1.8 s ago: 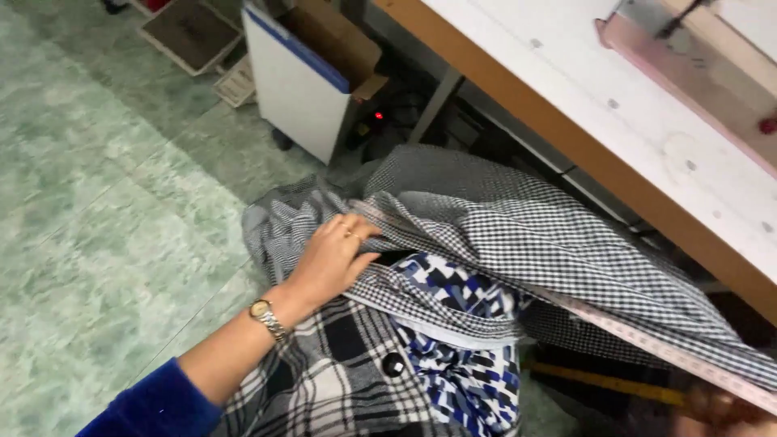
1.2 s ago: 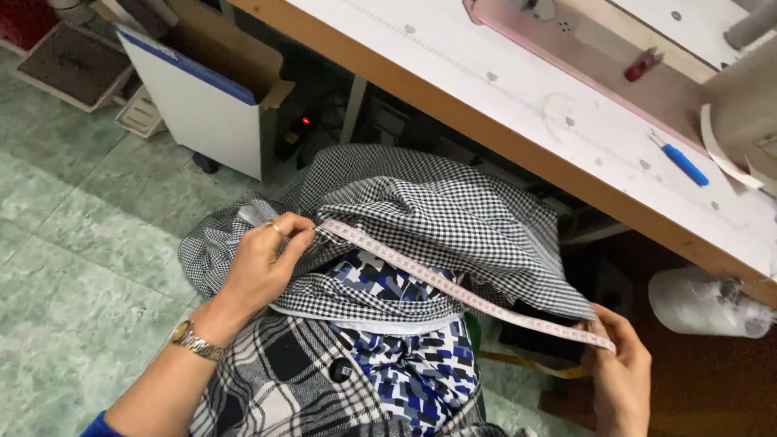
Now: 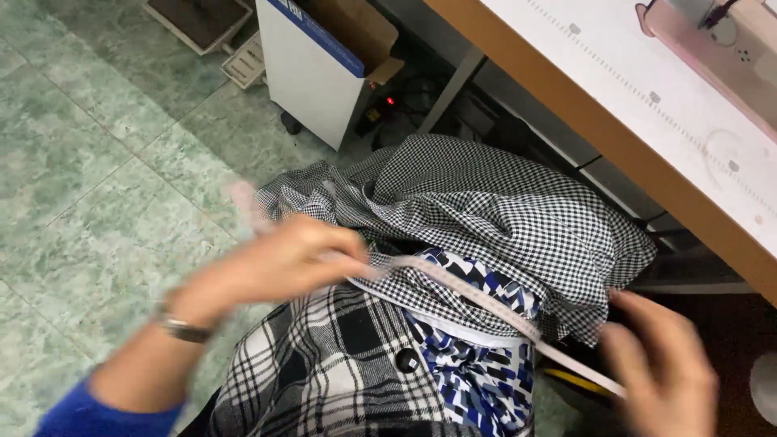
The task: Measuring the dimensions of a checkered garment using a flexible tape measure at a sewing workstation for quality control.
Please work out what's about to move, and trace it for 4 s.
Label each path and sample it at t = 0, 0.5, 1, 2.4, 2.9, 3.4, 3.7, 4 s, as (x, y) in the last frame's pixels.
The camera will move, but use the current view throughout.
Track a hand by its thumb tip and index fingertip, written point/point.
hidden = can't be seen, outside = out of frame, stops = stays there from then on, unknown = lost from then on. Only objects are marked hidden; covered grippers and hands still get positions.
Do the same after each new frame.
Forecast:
black-and-white checkered garment: (461, 218) (461, 218) (465, 208) (454, 267) (479, 277) (643, 279) (604, 323) (592, 317)
pink and yellow tape measure: (467, 291) (473, 339) (599, 238) (702, 325) (774, 418) outside outside (693, 362)
left hand: (365, 272)/(352, 281) (442, 327)/(427, 329) (376, 226)/(394, 206) (295, 299)/(321, 261) (247, 23)/(267, 5) outside (705, 272)/(722, 272) (731, 310)/(769, 296)
right hand: (612, 340)/(617, 308) (476, 362)/(478, 337) (592, 257)/(601, 232) (675, 342)/(686, 300) unknown

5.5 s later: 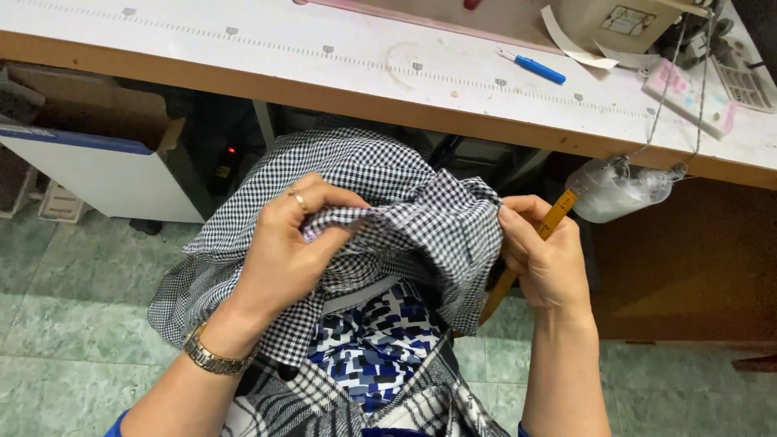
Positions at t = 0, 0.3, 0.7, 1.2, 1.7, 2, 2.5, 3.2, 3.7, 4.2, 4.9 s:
black-and-white checkered garment: (364, 231) (364, 234) (356, 236) (355, 232) (379, 206) (374, 205) (370, 223) (355, 231) (346, 246) (347, 245) (347, 199)
pink and yellow tape measure: (540, 233) (547, 240) (492, 227) (515, 224) (517, 219) (519, 221) (501, 224) (506, 210) (518, 186) (492, 176) (437, 276)
left hand: (347, 226)/(365, 207) (329, 225)/(358, 216) (329, 225)/(358, 221) (338, 232)/(369, 227) (383, 288)/(403, 244) (397, 248)/(402, 240) (352, 232)/(388, 222) (313, 231)/(335, 258) (291, 228)/(322, 234) (342, 216)/(358, 190) (388, 234)/(421, 203)
right hand: (500, 210)/(496, 207) (510, 216)/(505, 203) (467, 225)/(471, 192) (508, 223)/(503, 210) (503, 210)/(501, 210) (504, 216)/(494, 212) (488, 217)/(479, 204) (488, 200)/(486, 197) (504, 180)/(496, 181) (478, 162)/(471, 145) (438, 281)/(442, 264)

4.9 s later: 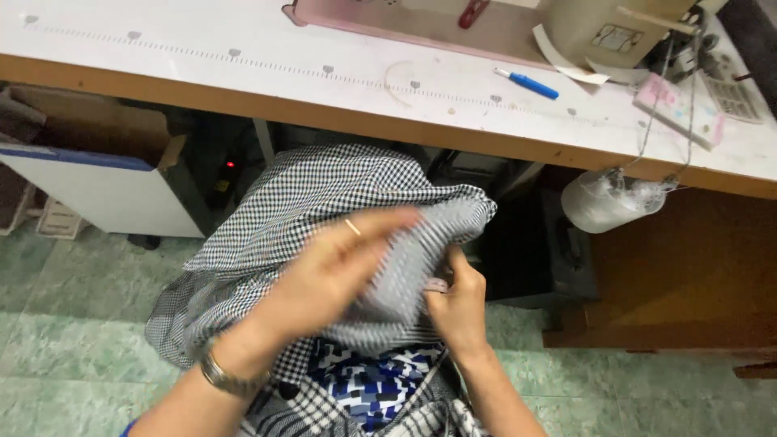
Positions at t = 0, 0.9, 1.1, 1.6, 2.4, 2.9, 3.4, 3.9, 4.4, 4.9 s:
black-and-white checkered garment: (346, 212) (373, 247) (372, 241) (362, 227) (352, 226) (347, 208) (347, 227) (340, 244) (341, 237) (336, 245)
pink and yellow tape measure: (436, 286) (518, 274) (559, 223) (534, 206) (452, 275) (441, 266) (477, 265) (491, 235) (502, 167) (494, 199)
left hand: (386, 248)/(418, 217) (310, 165)/(319, 154) (328, 168)/(336, 154) (337, 262)/(346, 248) (290, 181)/(295, 178) (372, 260)/(417, 233) (234, 187)/(256, 159) (358, 334)/(389, 345) (372, 340)/(388, 334) (418, 357)/(389, 354)
right hand: (437, 291)/(441, 275) (500, 243)/(490, 246) (519, 210)/(508, 212) (520, 172)/(509, 177) (427, 257)/(444, 245) (436, 246)/(430, 254) (467, 247)/(461, 241) (474, 213)/(464, 209) (462, 165)/(468, 172) (460, 189)/(462, 180)

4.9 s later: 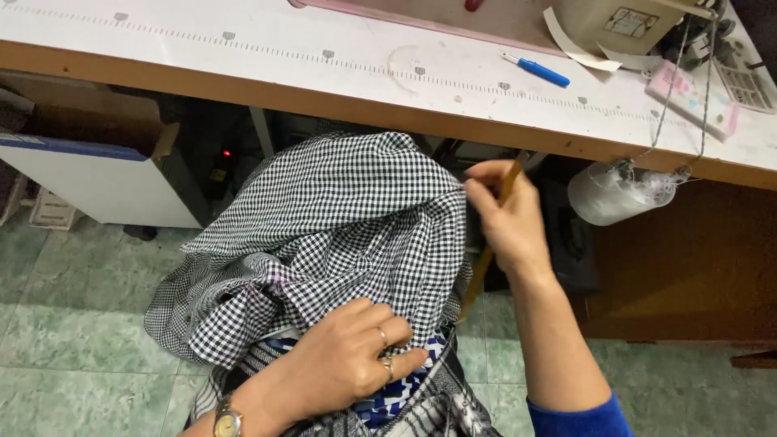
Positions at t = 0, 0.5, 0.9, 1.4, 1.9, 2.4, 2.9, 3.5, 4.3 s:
black-and-white checkered garment: (340, 243) (338, 243) (353, 248) (328, 236) (317, 229) (335, 232) (333, 225) (327, 239) (309, 229)
pink and yellow tape measure: (504, 194) (439, 225) (430, 307) (451, 297) (483, 167) (458, 202) (444, 278) (424, 273) (377, 245)
left hand: (426, 359)/(397, 356) (428, 354)/(421, 353) (341, 214)/(359, 190) (303, 76)/(260, 114) (279, 58)/(264, 21) (385, 279)/(401, 267) (347, 257)/(356, 243) (329, 238)/(348, 223) (326, 227)/(317, 219)
right hand: (468, 183)/(470, 174) (415, 232)/(437, 197) (401, 309)/(432, 310) (417, 287)/(417, 285) (434, 157)/(439, 181) (428, 143)/(435, 164) (407, 258)/(413, 247) (395, 249)/(404, 240) (354, 261)/(361, 242)

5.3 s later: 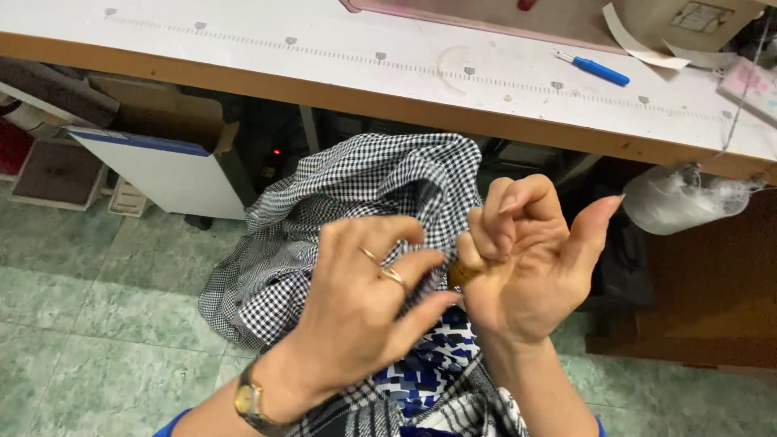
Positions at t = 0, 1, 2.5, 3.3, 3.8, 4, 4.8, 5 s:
black-and-white checkered garment: (352, 212) (377, 221) (384, 237) (383, 235) (385, 237) (372, 240) (378, 233) (379, 235)
pink and yellow tape measure: (461, 274) (539, 250) (486, 234) (494, 190) (504, 177) (500, 178) (481, 216) (481, 214)
left hand: (460, 299)/(435, 257) (441, 318)/(441, 261) (413, 236)/(411, 235) (447, 283)/(426, 278) (371, 286)/(364, 301) (352, 274)/(359, 296) (420, 240)/(429, 233) (416, 240)/(430, 234)
right hand: (612, 201)/(508, 219) (547, 235)/(529, 234) (470, 256)/(470, 235) (478, 211)/(476, 215) (496, 188)/(494, 189) (494, 190)/(492, 187) (453, 247)/(452, 241) (450, 247)/(453, 245)

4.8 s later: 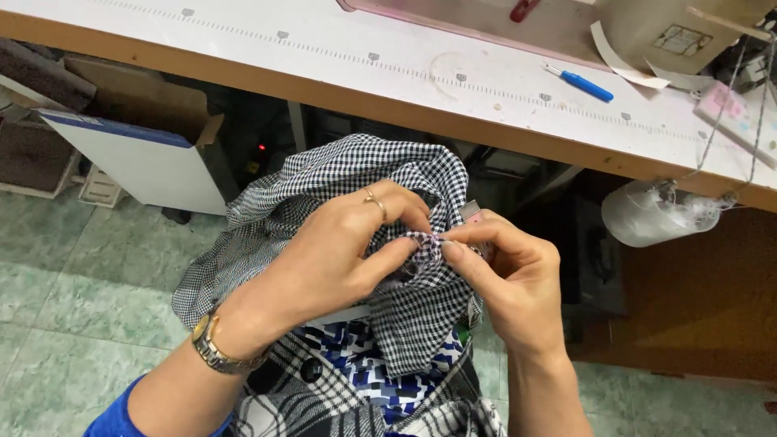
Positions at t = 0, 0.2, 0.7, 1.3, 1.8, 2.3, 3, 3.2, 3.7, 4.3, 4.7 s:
black-and-white checkered garment: (370, 231) (371, 233) (367, 230) (364, 237) (361, 239) (359, 241) (374, 246) (369, 228) (382, 230) (387, 227) (361, 223)
pink and yellow tape measure: (474, 218) (474, 216) (464, 221) (482, 246) (423, 258) (420, 256) (407, 247) (396, 257) (391, 268) (386, 258) (365, 198)
left hand: (412, 240)/(422, 233) (408, 239)/(422, 234) (420, 246)/(424, 243) (408, 242)/(418, 240) (408, 246)/(420, 247) (400, 241)/(415, 251) (377, 222)/(377, 224) (342, 217)/(339, 219) (332, 229)/(332, 221) (316, 219)/(315, 207) (257, 133)/(249, 133)
right hand: (445, 248)/(444, 242) (442, 248)/(445, 246) (433, 249)/(439, 249) (487, 255)/(486, 234) (430, 261)/(441, 283) (424, 255)/(442, 278) (423, 269)/(420, 260) (448, 264)/(429, 275) (438, 262)/(428, 254) (448, 270)/(442, 275) (470, 240)/(472, 245)

